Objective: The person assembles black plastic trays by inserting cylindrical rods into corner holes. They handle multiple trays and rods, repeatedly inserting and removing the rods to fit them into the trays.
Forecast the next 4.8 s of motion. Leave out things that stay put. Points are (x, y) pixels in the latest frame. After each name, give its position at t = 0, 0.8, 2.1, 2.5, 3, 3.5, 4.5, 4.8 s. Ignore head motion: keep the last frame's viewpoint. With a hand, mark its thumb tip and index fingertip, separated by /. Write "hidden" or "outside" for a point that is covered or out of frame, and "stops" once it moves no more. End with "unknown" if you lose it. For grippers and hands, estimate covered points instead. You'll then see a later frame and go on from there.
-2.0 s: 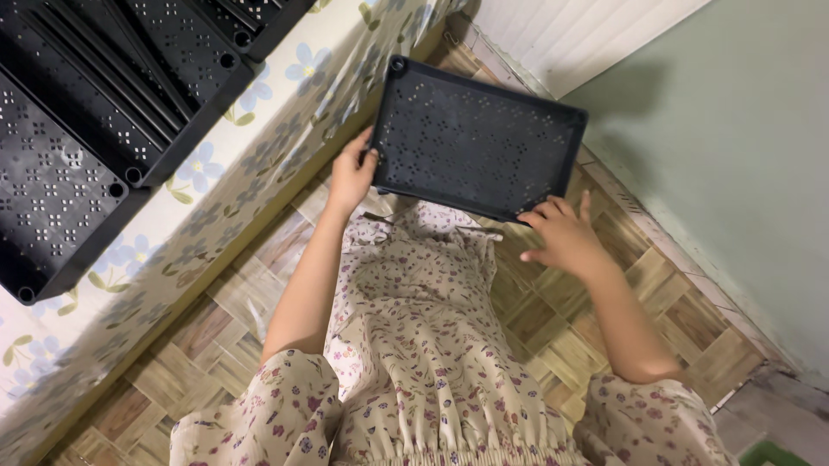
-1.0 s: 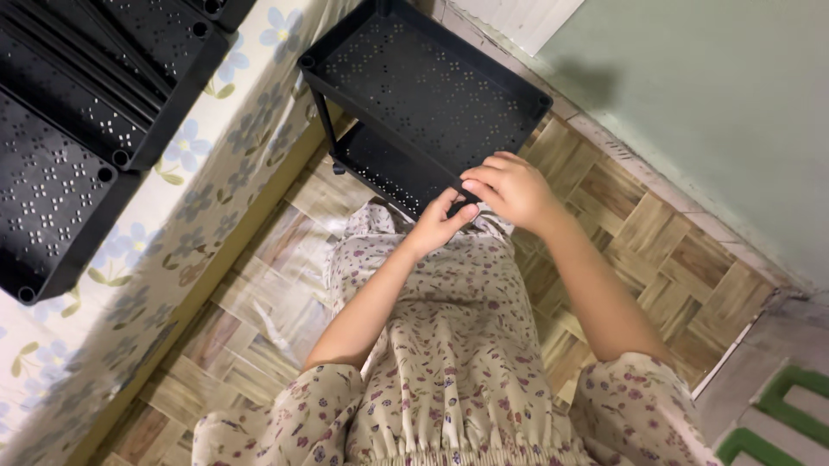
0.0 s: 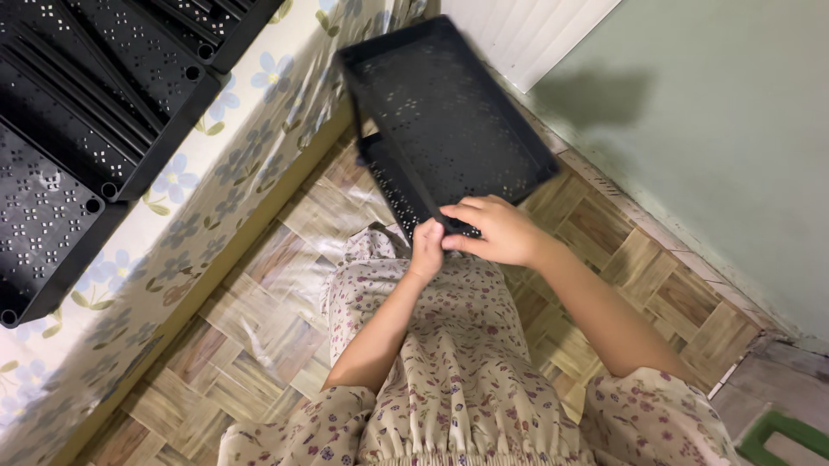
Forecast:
black perforated plastic tray: (447, 123) (469, 132) (515, 139) (523, 158) (506, 98) (418, 84) outside outside
black perforated tray with wheels: (395, 194) (374, 188) (408, 176) (44, 21) stops
left hand: (440, 220)/(451, 228) (401, 213)/(397, 201) (413, 207)/(420, 220) (386, 167)/(388, 157) (400, 170)/(376, 115) (305, 199)/(270, 145) outside outside
right hand: (450, 247)/(445, 213) (456, 230)/(449, 225) (447, 215)/(453, 209) (467, 235)/(469, 230) (436, 221)/(429, 211) (569, 74)/(605, 22) outside outside

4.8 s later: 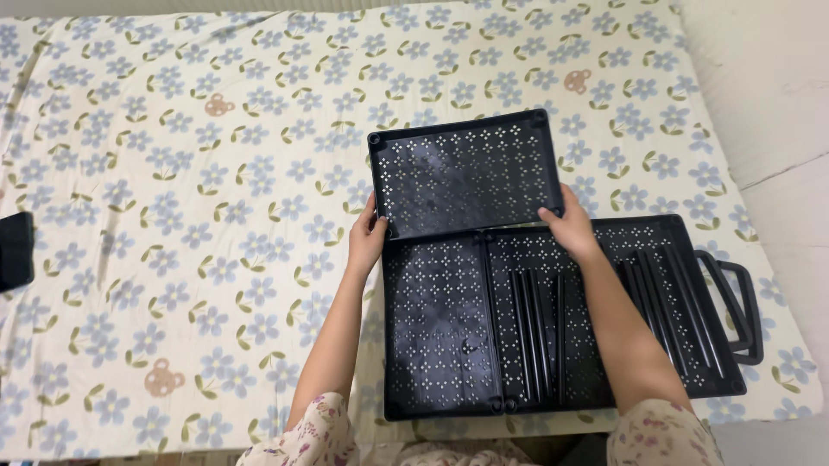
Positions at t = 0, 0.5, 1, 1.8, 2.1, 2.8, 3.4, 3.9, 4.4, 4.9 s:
black perforated plastic tray: (466, 175) (478, 140) (459, 402) (459, 402) (459, 402) hidden hidden hidden hidden hidden
black perforated tray with wheels: (575, 432) (575, 432) (575, 432) (575, 432) (575, 432) outside outside outside outside outside
left hand: (385, 218)/(372, 191) (400, 174)/(395, 161) (432, 250)/(411, 221) outside outside outside outside outside outside outside
right hand: (542, 211)/(556, 184) (535, 190)/(539, 184) (510, 247)/(522, 219) outside outside outside outside outside outside outside

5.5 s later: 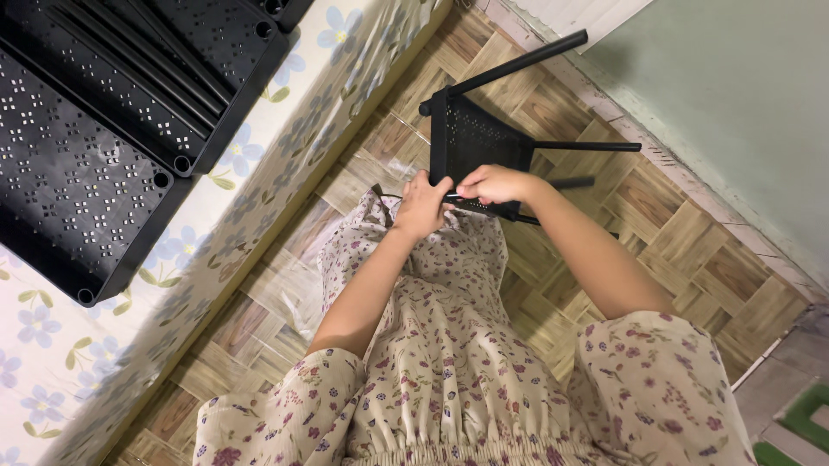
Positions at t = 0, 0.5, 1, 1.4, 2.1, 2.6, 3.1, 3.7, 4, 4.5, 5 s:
black perforated tray with wheels: (477, 146) (468, 146) (473, 146) (470, 142) (479, 154) (468, 163) (454, 186) stops
black cylindrical rod: (492, 211) (499, 163) (481, 145) (470, 151) (441, 153) stops
black cylindrical rod: (518, 63) (518, 63) (518, 63) (518, 63) (518, 63) (458, 88) (469, 117) (470, 127) (470, 110) (478, 131) (483, 125)
left hand: (444, 208)/(446, 185) (433, 202)/(434, 179) (414, 184)/(417, 159) (404, 184)/(393, 144) (416, 190)/(407, 168) (429, 199)/(415, 176) (429, 149)/(409, 145) (434, 153)/(410, 139) (431, 153)/(409, 142) stops
right hand: (456, 193)/(458, 201) (483, 174)/(486, 167) (490, 168)/(485, 135) (476, 172)/(471, 156) (442, 128)/(440, 123) (461, 110)/(460, 105) (453, 146)/(459, 130) (449, 146)/(445, 124) (436, 140)/(444, 132) (446, 149)/(453, 133) (447, 143)/(455, 142)

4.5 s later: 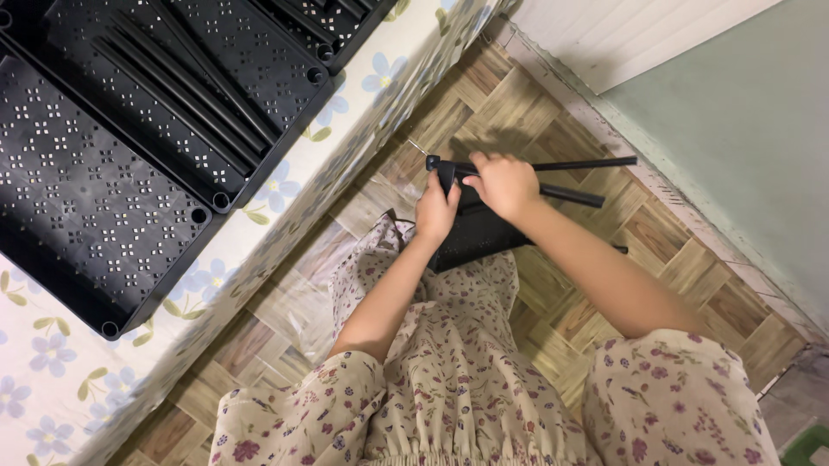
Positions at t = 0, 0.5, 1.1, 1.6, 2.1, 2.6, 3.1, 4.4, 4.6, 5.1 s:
black perforated tray with wheels: (477, 223) (475, 219) (466, 217) (470, 211) (476, 208) (475, 200) (483, 193) (406, 257) stops
black cylindrical rod: (485, 200) (485, 200) (485, 200) (485, 200) (485, 200) (495, 182) (502, 171) (125, 339) (68, 346) (50, 279)
black cylindrical rod: (531, 186) (534, 181) (535, 165) (533, 165) (503, 182) (514, 209) (514, 179) (190, 298) (129, 310) (95, 257)
left hand: (456, 181)/(434, 168) (452, 182)/(431, 169) (449, 175)/(424, 166) (447, 175)/(426, 165) (447, 175)/(425, 163) (431, 159)/(419, 154) (425, 156)/(413, 145) (266, 330)/(253, 286) (222, 332)/(207, 293) (174, 274)/(139, 254)
right hand: (473, 183)/(480, 167) (475, 177)/(482, 176) (478, 175)/(471, 152) (475, 169)/(478, 166) (480, 170)/(477, 185) (491, 220)/(480, 203) (499, 197)/(488, 183) (250, 309)/(244, 240) (202, 315)/(183, 256) (183, 253)/(159, 217)

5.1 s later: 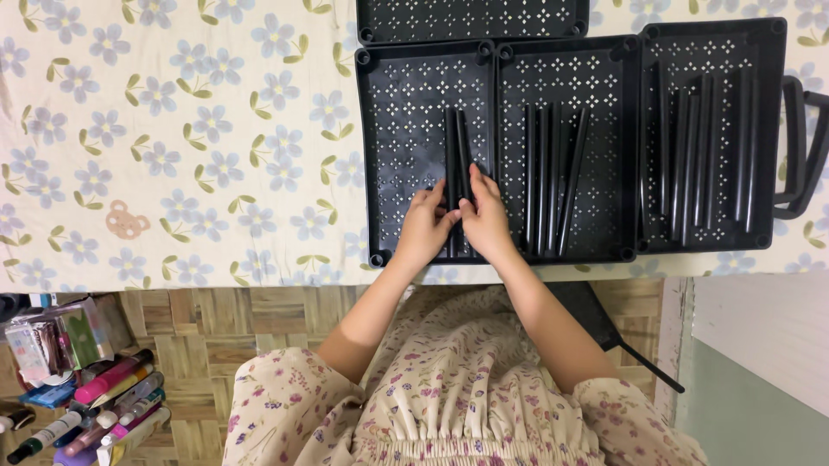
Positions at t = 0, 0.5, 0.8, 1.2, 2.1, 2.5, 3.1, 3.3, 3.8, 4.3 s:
black perforated tray with wheels: (580, 315) (580, 315) (580, 315) (580, 315) (581, 312) (588, 323) (583, 330) (578, 334) (593, 333) (601, 318)
black cylindrical rod: (451, 179) (445, 185) (331, 185) stops
black cylindrical rod: (464, 179) (458, 186) (370, 170) stops
black cylindrical rod: (652, 366) (652, 366) (652, 366) (652, 366) (612, 422) (617, 458) (605, 462) (599, 457) (605, 446) (559, 462)
left hand: (457, 214)/(442, 179) (448, 231)/(441, 190) (474, 244)/(465, 199) (567, 323)/(583, 297) (548, 381)/(529, 344) (562, 371)/(551, 352) (551, 374)/(544, 364) (550, 375)/(540, 364) (558, 369)/(550, 355) (557, 360)/(554, 345)
right hand: (464, 201)/(474, 166) (455, 222)/(467, 187) (509, 260)/(521, 231) (609, 351)/(627, 335) (604, 422)/(598, 421) (596, 457)/(599, 443) (553, 432)/(557, 436) (550, 426)/(551, 427) (555, 426)/(561, 419) (558, 418)/(542, 431)

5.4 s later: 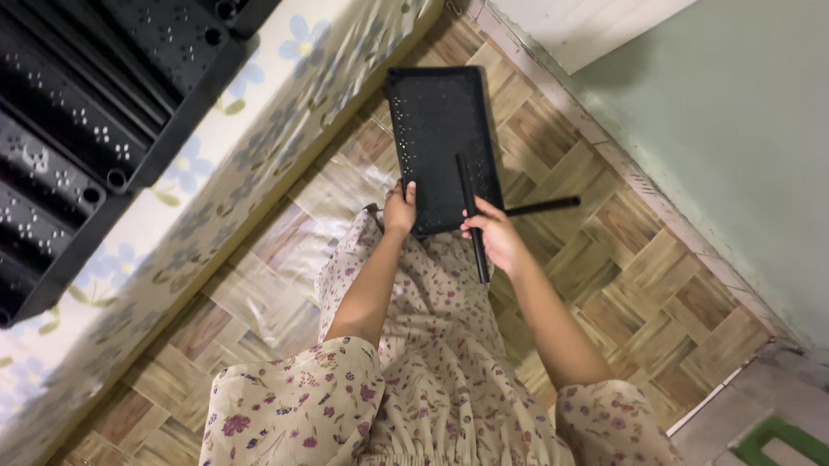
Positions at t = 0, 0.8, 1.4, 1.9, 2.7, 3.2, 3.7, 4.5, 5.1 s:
black perforated tray with wheels: (444, 149) (463, 149) (404, 197) (404, 197) (404, 197) (404, 197) (404, 197) (424, 201) (429, 215)
black cylindrical rod: (471, 217) (466, 190) (271, 229) (101, 264) (59, 213) (64, 258) stops
black cylindrical rod: (541, 207) hidden hidden hidden hidden hidden hidden (483, 305) (486, 314)
left hand: (411, 182)/(398, 177) (422, 191)/(416, 175) (264, 319)/(222, 266) (81, 326)/(19, 295) (50, 272)/(5, 244) (5, 330)/outside (323, 310)/(330, 291) (424, 278)/(401, 270) (420, 273)/(403, 274)
right hand: (467, 217)/(465, 194) (464, 197)/(464, 181) (271, 273)/(260, 230) (122, 290)/(88, 251) (93, 282)/(52, 254) (126, 272)/(107, 262) (431, 278)/(439, 254) (479, 302)/(469, 294) (443, 298)/(440, 284)

